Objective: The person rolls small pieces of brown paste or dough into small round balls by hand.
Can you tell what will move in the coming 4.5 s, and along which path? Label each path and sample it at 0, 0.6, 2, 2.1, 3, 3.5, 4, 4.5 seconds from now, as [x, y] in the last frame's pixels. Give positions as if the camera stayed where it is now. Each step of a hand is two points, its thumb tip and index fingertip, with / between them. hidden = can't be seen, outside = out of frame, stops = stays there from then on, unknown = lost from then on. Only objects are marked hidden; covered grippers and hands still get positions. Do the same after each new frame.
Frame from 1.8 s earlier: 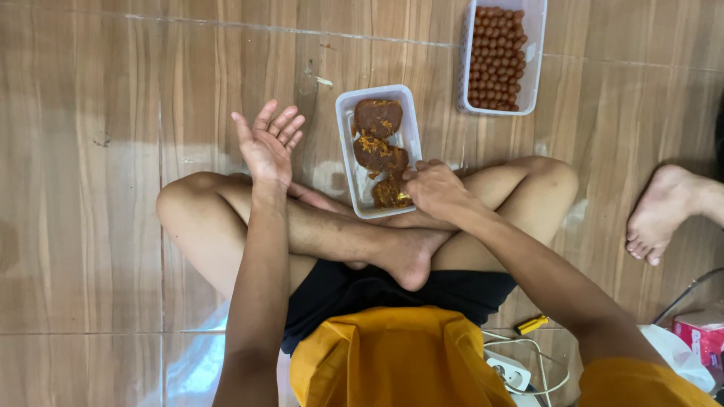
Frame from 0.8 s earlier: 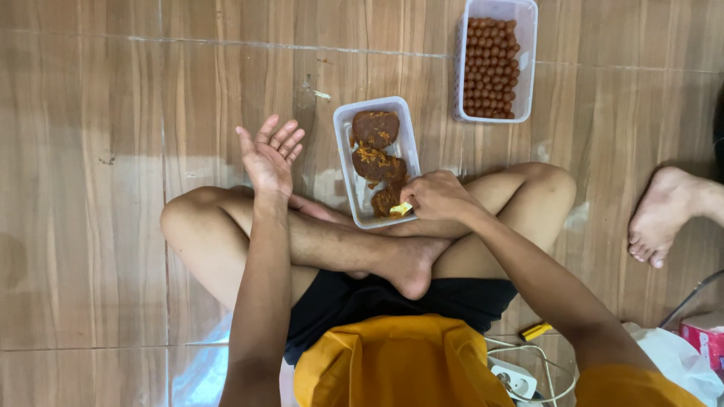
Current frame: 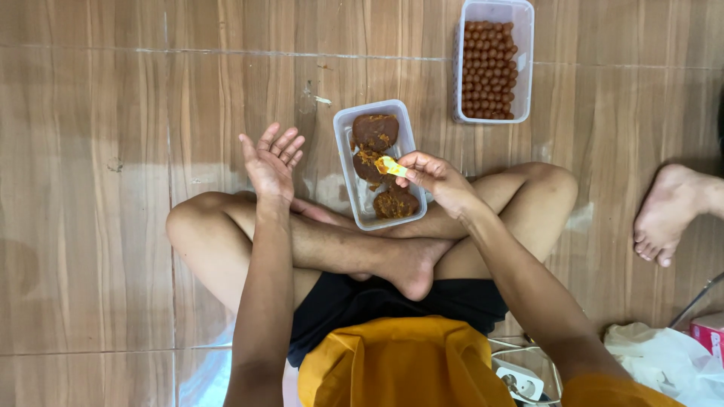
small pale yellow measuring spoon: [397, 168] [398, 178] [401, 211] [404, 212] [407, 178] [404, 174] [403, 187] [410, 185]
small piece of brown dough: [382, 165] [397, 177] [398, 213] [399, 214] [398, 177] [399, 174] [399, 183] [404, 178]
right hand: [404, 171]/[396, 171] [401, 167]/[408, 193] [411, 206]/[423, 209] [417, 210]/[418, 209] [393, 188]/[399, 188] [400, 178]/[403, 186] [404, 174]/[415, 203] [411, 176]/[414, 202]

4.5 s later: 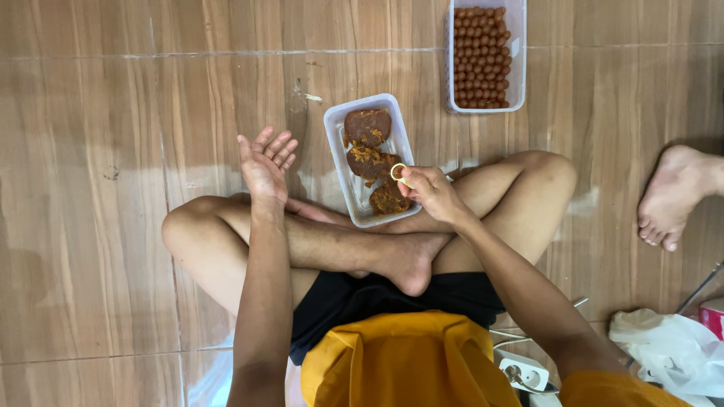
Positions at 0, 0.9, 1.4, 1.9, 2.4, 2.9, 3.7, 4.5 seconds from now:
small pale yellow measuring spoon: [404, 179] [405, 178] [410, 170] [406, 162] [392, 165] [407, 133] [419, 161] hidden
small piece of brown dough: [398, 172] [404, 174] [413, 173] [394, 179] [367, 190] [331, 193] [318, 200] hidden
left hand: [238, 137]/[272, 129] [239, 135]/[271, 127] [251, 130]/[279, 125] [339, 168]/[352, 131] [307, 151]/[357, 118] [297, 149]/[341, 124] [268, 163]/[299, 127] [381, 208]/[373, 143]
right hand: [405, 170]/[409, 196] [407, 177]/[414, 193] [411, 166]/[414, 191] [389, 173]/[397, 160] [374, 190]/[397, 176] [418, 133]/[408, 117] [384, 180]/[367, 163] [404, 194]/[401, 143]

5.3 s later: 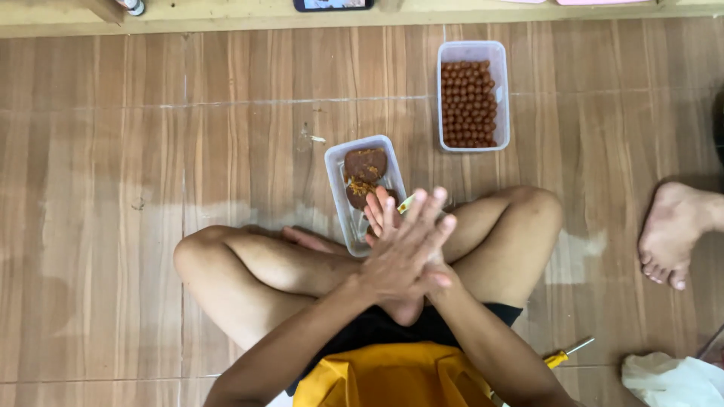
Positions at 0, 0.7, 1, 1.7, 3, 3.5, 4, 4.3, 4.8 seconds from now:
left hand: [432, 249]/[425, 191] [455, 256]/[441, 189] [434, 254]/[429, 192] [453, 278]/[461, 218] [456, 272]/[465, 212] [450, 258]/[444, 204] [448, 254]/[437, 186] [445, 279]/[451, 218] [421, 235]/[401, 195]
right hand: [441, 248]/[416, 192] [440, 240]/[392, 191] [439, 192]/[384, 180] [458, 275]/[461, 212] [469, 203]/[416, 179] [453, 196]/[401, 184] [426, 206]/[380, 190] [447, 197]/[386, 192] [440, 204]/[387, 201]

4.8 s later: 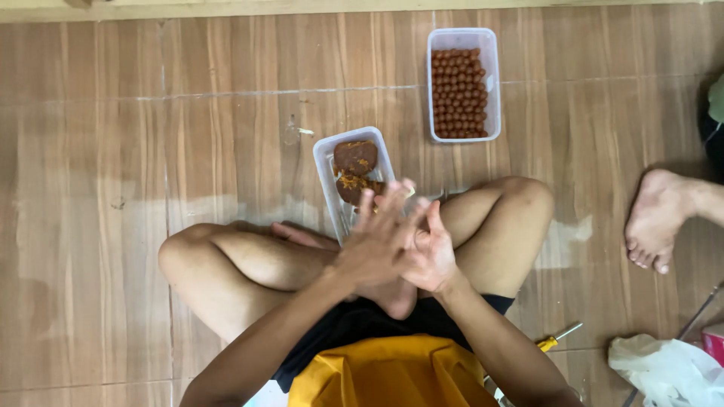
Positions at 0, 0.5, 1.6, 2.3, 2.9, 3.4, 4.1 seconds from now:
left hand: [418, 233]/[398, 191] [440, 266]/[439, 203] [454, 278]/[460, 209] [451, 259]/[442, 194] [447, 238]/[436, 181] [429, 245]/[411, 185] [437, 244]/[417, 186]
right hand: [438, 201]/[383, 198] [437, 201]/[384, 191] [433, 213]/[369, 204] [435, 214]/[383, 191] [437, 202]/[386, 183] [431, 206]/[375, 197] [427, 214]/[372, 198]

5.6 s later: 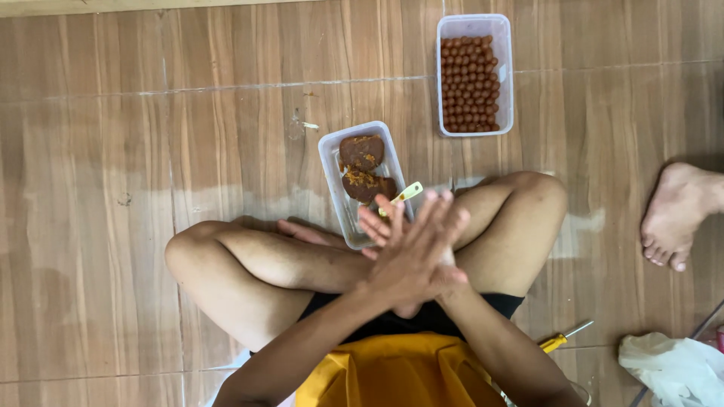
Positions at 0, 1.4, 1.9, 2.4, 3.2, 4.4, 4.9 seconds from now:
small pale yellow measuring spoon: [402, 197] [402, 197] [402, 197] [402, 197] [402, 197] [390, 203] [374, 206]
left hand: [458, 265]/[450, 202] [460, 266]/[461, 191] [367, 176]/[348, 128] [225, 167]/[259, 153] [240, 160]/[276, 152] [239, 167]/[269, 153] [238, 164]/[269, 150]
right hand: [447, 215]/[385, 192] [425, 202]/[348, 205] [405, 210]/[383, 190] [493, 92]/[495, 80] [480, 65]/[461, 33] [413, 208]/[404, 200] [398, 210]/[397, 207]

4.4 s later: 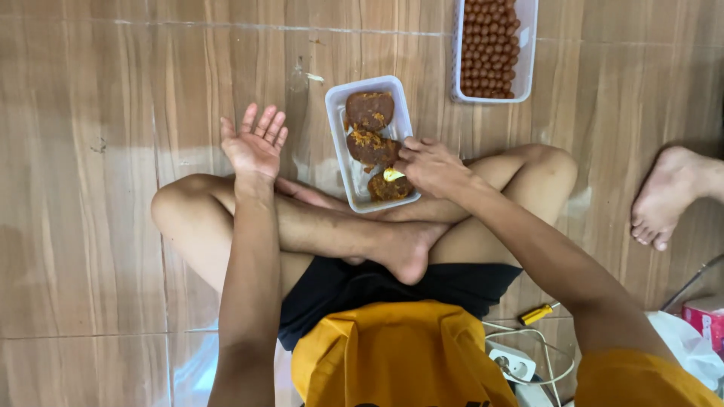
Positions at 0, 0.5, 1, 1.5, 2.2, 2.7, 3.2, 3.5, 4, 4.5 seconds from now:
small pale yellow measuring spoon: [396, 173] [378, 175] [380, 195] [395, 197] [386, 171] [399, 161] [401, 162] [405, 171] [401, 173] [417, 176]
small piece of brown dough: hidden hidden hidden [392, 201] [380, 170] [396, 157] [399, 158] [403, 169] [398, 168] [416, 173]
left hand: [222, 118]/[256, 106] [221, 116]/[256, 102] [224, 117]/[258, 103] [225, 117]/[258, 103] [231, 115]/[261, 105] [234, 114]/[262, 105] stops
right hand: [413, 180]/[404, 170] [396, 180]/[394, 176] [395, 191]/[399, 191] [408, 189]/[401, 193] [386, 170]/[389, 177] [406, 158]/[402, 179] [402, 160]/[402, 182] [405, 165]/[415, 191] [402, 175]/[398, 193] [422, 177]/[430, 194]

